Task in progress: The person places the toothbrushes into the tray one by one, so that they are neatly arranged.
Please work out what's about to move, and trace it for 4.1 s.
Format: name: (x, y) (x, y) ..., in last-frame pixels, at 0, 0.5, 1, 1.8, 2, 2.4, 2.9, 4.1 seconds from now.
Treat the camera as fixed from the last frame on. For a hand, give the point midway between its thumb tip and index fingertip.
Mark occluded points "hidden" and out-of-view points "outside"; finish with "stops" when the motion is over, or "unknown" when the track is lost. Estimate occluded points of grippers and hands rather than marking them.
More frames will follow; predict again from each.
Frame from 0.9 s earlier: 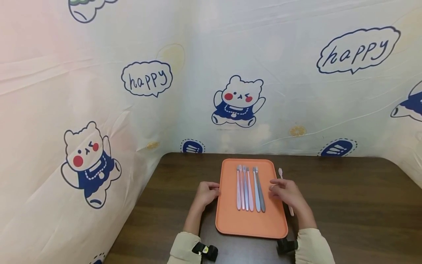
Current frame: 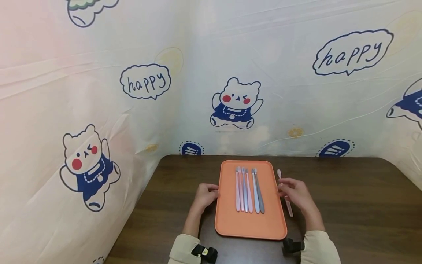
right hand: (274, 183) (285, 185) (288, 187) (283, 194) stops

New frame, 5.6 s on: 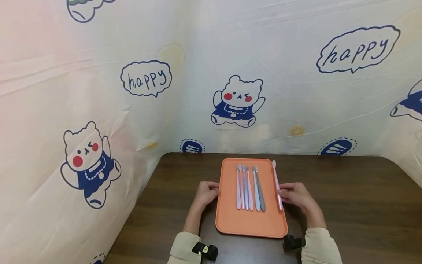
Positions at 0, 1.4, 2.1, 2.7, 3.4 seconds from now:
pink toothbrush: (278, 186) (269, 188) (263, 189) stops
right hand: (273, 190) (264, 191) (259, 193) stops

